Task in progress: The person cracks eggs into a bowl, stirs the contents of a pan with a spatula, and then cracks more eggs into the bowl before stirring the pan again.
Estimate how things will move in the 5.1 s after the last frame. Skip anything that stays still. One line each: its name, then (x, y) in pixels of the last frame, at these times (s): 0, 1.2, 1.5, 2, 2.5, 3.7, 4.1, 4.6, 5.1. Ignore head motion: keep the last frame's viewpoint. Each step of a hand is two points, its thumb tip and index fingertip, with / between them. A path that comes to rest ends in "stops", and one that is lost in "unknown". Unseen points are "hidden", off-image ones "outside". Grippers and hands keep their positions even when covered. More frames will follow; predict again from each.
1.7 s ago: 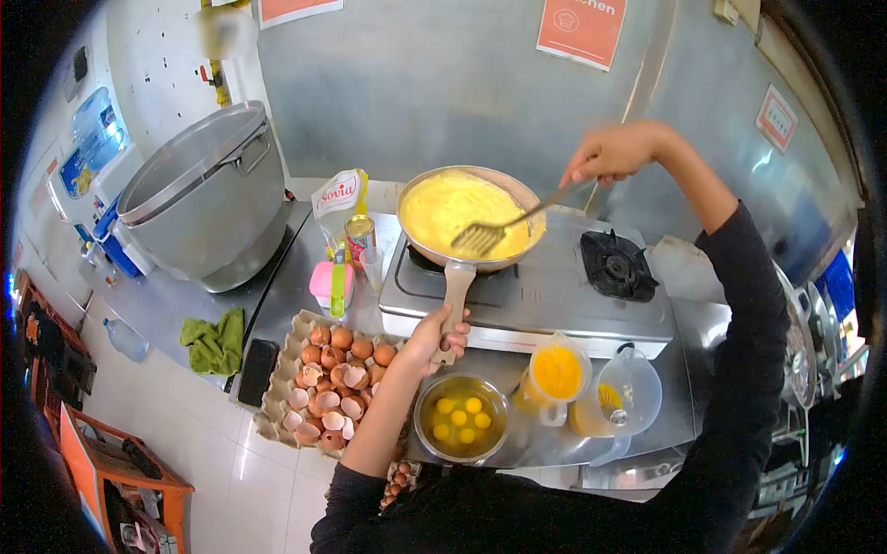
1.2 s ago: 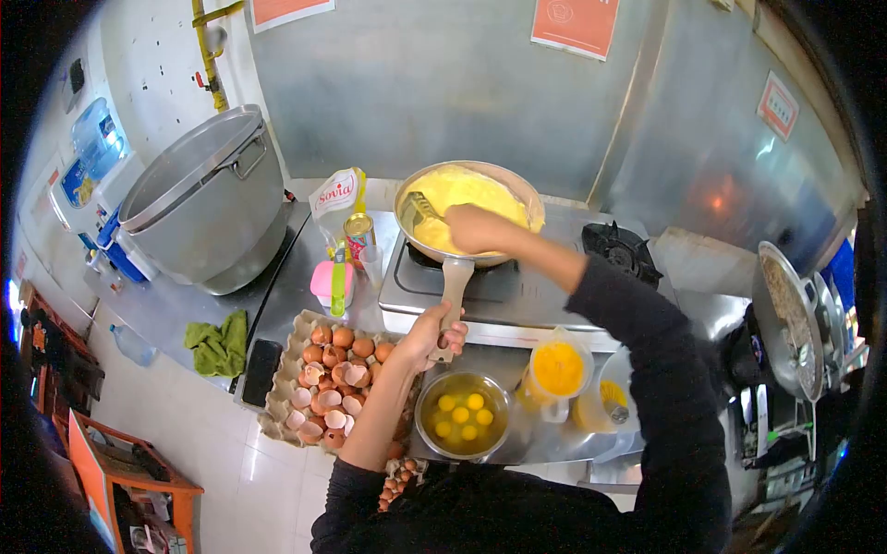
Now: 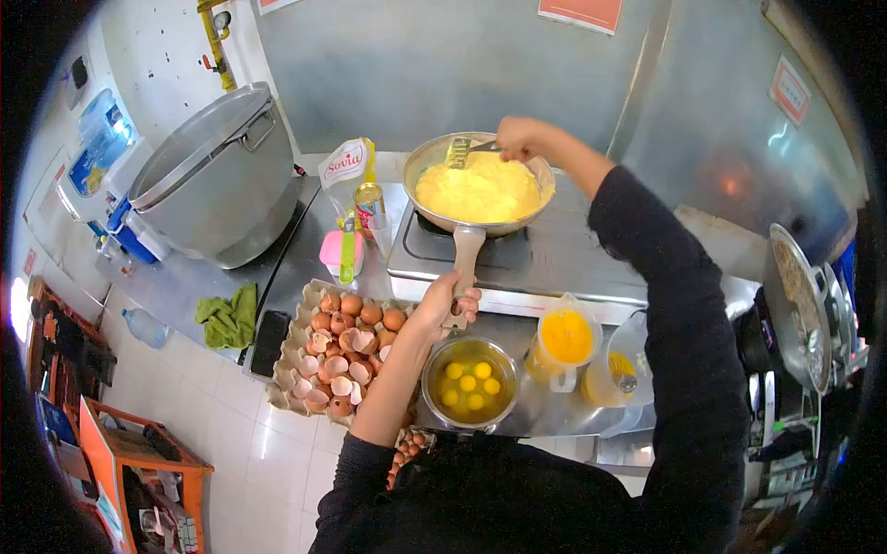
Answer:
slotted metal spatula: (474, 148) (504, 152) (516, 205) (488, 153) (516, 189) (491, 150) (523, 163) (503, 155) (513, 129)
right hand: (498, 148)/(498, 155) (558, 124)/(556, 123) (569, 200)/(559, 195) (518, 140)/(518, 136) (574, 185)/(573, 181) (531, 145)/(534, 144) (544, 146)/(545, 142) (556, 188)/(541, 176) (560, 113)/(548, 110)

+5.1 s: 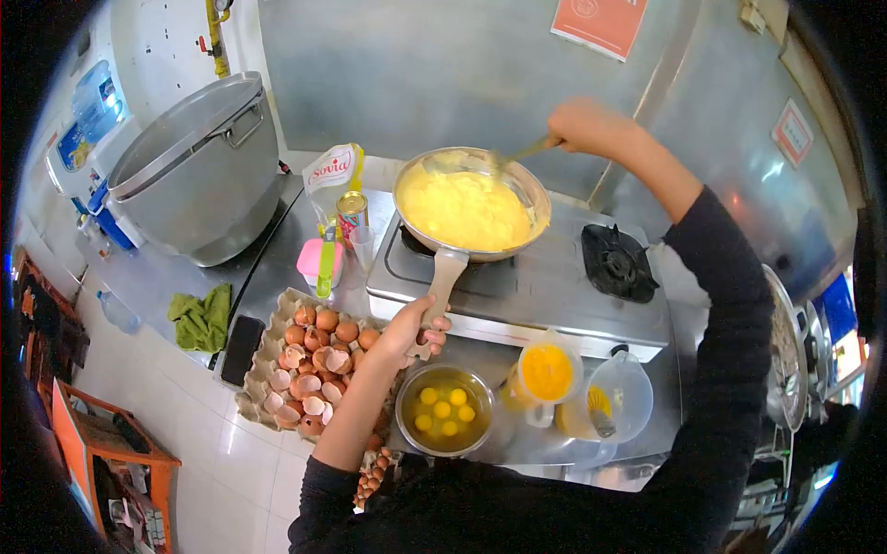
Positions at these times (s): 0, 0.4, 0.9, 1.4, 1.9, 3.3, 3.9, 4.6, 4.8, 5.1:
slotted metal spatula: (516, 157) (539, 233) (463, 197) (470, 237) (483, 230) (483, 196) (496, 204) (509, 214) (465, 220) (516, 208)
frying pan with beige handle: (471, 204) (467, 205) (472, 211) (472, 208) (469, 208) (471, 212) (473, 217) stops
left hand: (434, 297)/(444, 309) (433, 297)/(444, 308) (441, 300)/(452, 312) (445, 299)/(458, 310) stops
right hand: (568, 145)/(556, 140) (622, 226)/(602, 218) (498, 211)/(501, 211) (525, 243)/(519, 241) (522, 225)/(521, 225) (504, 215)/(504, 211) (519, 219)/(522, 210) (526, 194)/(544, 185) (487, 200)/(501, 197) (525, 195)/(532, 188)

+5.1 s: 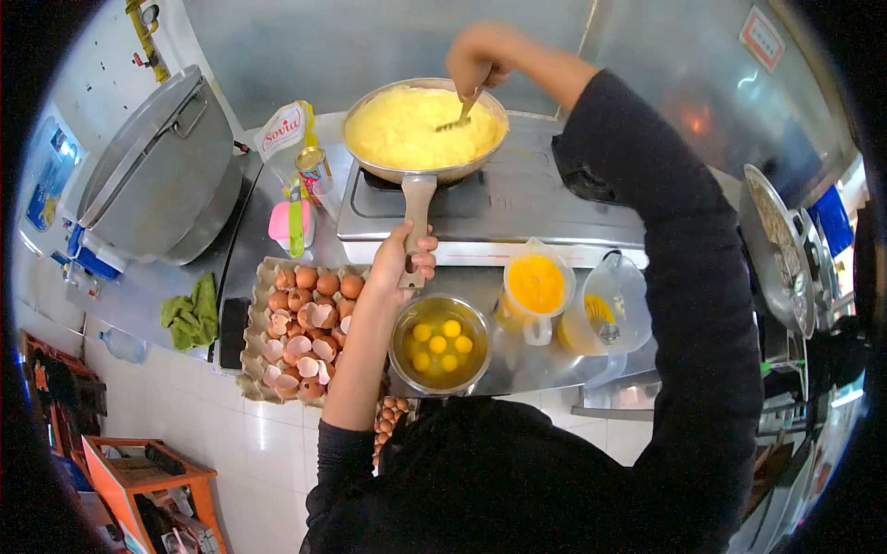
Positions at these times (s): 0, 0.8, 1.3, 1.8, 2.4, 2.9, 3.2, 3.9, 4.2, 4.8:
slotted metal spatula: (464, 114) (391, 135) (391, 140) (384, 142) (466, 109) (414, 92) (423, 98) (415, 81) (479, 104) (398, 123)
frying pan with beige handle: (425, 130) (418, 127) (410, 128) (409, 130) (402, 129) (393, 132) (389, 129) (401, 119) (404, 121) (409, 121)
left hand: (411, 221)/(428, 226) (410, 223)/(426, 230) (419, 223)/(435, 230) (407, 224)/(423, 231) (403, 224)/(420, 231) stops
right hand: (470, 98)/(477, 92) (421, 121)/(429, 121) (429, 129)/(436, 130) (423, 118)/(436, 120) (466, 59)/(465, 59) (455, 61)/(456, 58) (461, 126)/(461, 123) (476, 53)/(474, 54) (545, 75)/(531, 73) (443, 137)/(446, 133)

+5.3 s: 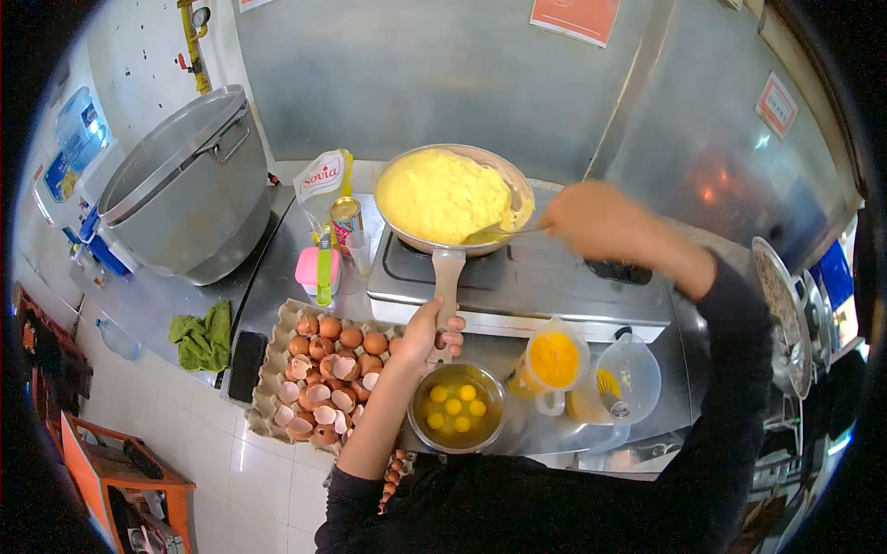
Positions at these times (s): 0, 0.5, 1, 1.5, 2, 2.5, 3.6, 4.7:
slotted metal spatula: (504, 233) (505, 201) (424, 196) (486, 226) (439, 176) (457, 214) (451, 198) (455, 206)
left hand: (442, 296)/(453, 307) (441, 298)/(453, 309) (441, 298)/(453, 309) (441, 299)/(452, 309) (443, 299)/(453, 310) (442, 299)/(453, 310) (441, 298)/(447, 308) (429, 300)/(432, 313)
right hand: (562, 229)/(560, 230) (564, 159)/(562, 162) (446, 199)/(446, 193) (552, 190)/(543, 190) (464, 175)/(466, 175) (537, 205)/(519, 206) (505, 195)/(499, 200) (521, 194)/(504, 198)

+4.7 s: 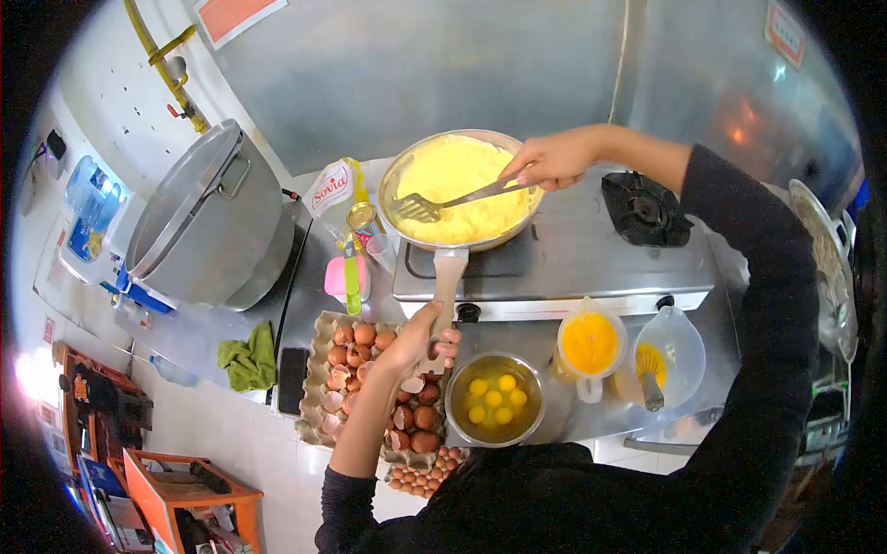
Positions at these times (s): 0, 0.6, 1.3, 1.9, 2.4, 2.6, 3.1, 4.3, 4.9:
slotted metal spatula: (452, 202) (441, 170) (507, 159) (450, 139) (548, 202) (478, 216) (458, 217) (436, 189) (440, 188)
frying pan with beige handle: (459, 188) (462, 191) (454, 187) (456, 177) (456, 185) (453, 190) (441, 196) stops
left hand: (443, 303)/(448, 315) (457, 302)/(461, 313) (474, 296)/(485, 302) (468, 294)/(476, 299) (466, 295)/(476, 302) (464, 294)/(477, 301) (457, 292)/(470, 298) (454, 290)/(465, 298) (458, 295)/(470, 303)
right hand: (519, 177)/(505, 183) (470, 189)/(478, 194) (536, 185)/(533, 183) (515, 112)/(492, 115) (617, 188)/(595, 187) (535, 232)/(528, 227) (514, 203)/(492, 206) (487, 171)/(473, 170) (482, 187)/(486, 182)

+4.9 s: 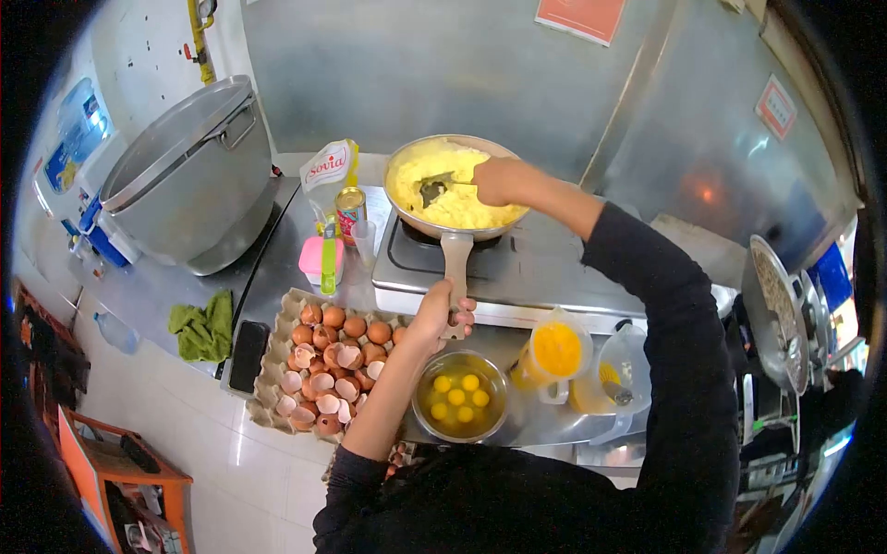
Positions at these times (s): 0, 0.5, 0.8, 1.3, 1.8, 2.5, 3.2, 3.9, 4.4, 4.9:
slotted metal spatula: (449, 181) (502, 216) (480, 168) (490, 173) (497, 199) (512, 185) (511, 144) (454, 198) (525, 174) (434, 175)
right hand: (490, 187)/(491, 185) (566, 210)/(552, 212) (522, 151)/(515, 148) (521, 163)/(514, 158) (509, 176)/(509, 170) (532, 210)/(533, 208) (583, 125)/(566, 123) (487, 232)/(487, 228) (590, 147)/(581, 150) (471, 193)/(471, 197)

